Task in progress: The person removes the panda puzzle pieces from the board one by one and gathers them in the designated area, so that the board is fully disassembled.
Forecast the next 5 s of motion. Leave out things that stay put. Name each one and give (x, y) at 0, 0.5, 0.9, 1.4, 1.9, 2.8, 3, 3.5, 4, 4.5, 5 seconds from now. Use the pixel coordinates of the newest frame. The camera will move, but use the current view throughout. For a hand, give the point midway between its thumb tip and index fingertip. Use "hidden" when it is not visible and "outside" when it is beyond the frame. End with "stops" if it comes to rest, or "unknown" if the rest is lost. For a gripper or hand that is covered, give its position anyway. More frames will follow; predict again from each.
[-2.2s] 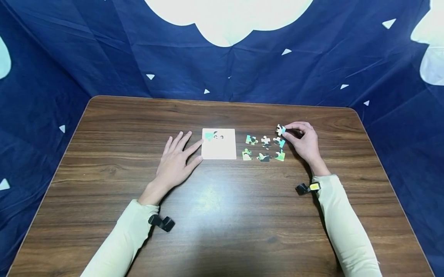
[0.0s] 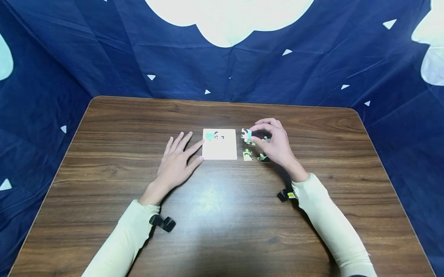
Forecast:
turquoise corner puzzle piece with panda ear: (247, 135) (239, 134) (234, 133) (231, 136) stops
right hand: (245, 135) (237, 133) (232, 132) (229, 135) (226, 135) stops

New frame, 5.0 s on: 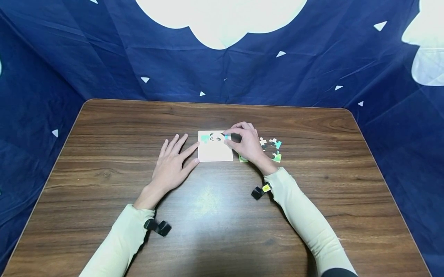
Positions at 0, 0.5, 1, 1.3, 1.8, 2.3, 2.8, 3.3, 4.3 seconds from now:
right hand: (218, 137) (219, 135) (220, 135) (219, 136) (220, 134) (231, 133) (241, 137) (245, 142) (245, 142)

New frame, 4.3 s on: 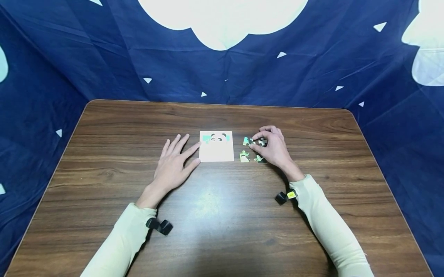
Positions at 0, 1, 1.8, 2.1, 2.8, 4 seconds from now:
turquoise edge puzzle piece with black paw: (248, 142) (245, 139) (236, 144) (234, 146) (223, 145) (209, 142)
right hand: (246, 143) (243, 140) (233, 146) (230, 147) (219, 145) (205, 143)

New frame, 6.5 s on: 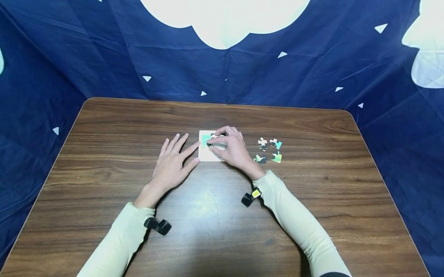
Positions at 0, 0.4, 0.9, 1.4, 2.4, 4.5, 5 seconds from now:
right hand: (203, 146) (202, 146) (201, 146) (200, 145) (201, 144) (237, 151) (244, 153)

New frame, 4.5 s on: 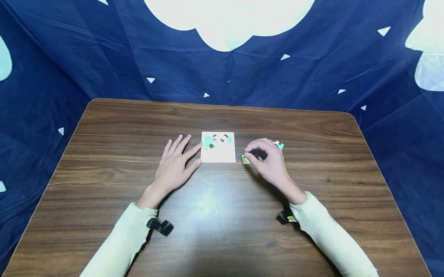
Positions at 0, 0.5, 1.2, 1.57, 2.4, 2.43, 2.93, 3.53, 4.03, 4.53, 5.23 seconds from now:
green corner puzzle piece with panda foot: (246, 159) (246, 159) (247, 158) (246, 158) (246, 159) (246, 159) (245, 159) (243, 159) (241, 159) (233, 159) (220, 158)
right hand: (239, 153) (246, 154) (245, 159) (244, 160) (245, 161) (245, 161) (243, 162) (241, 162) (239, 162) (232, 160) (219, 159)

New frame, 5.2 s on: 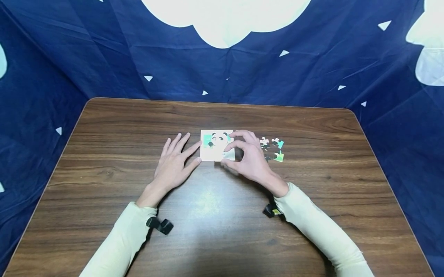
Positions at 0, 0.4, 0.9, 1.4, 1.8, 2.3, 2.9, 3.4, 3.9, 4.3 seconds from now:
green corner puzzle piece with panda foot: (219, 156) (213, 155) (209, 153) stops
right hand: (218, 157) (212, 155) (207, 153) (205, 154) (205, 154) (202, 152) (202, 153) (202, 152) (202, 152) (205, 147)

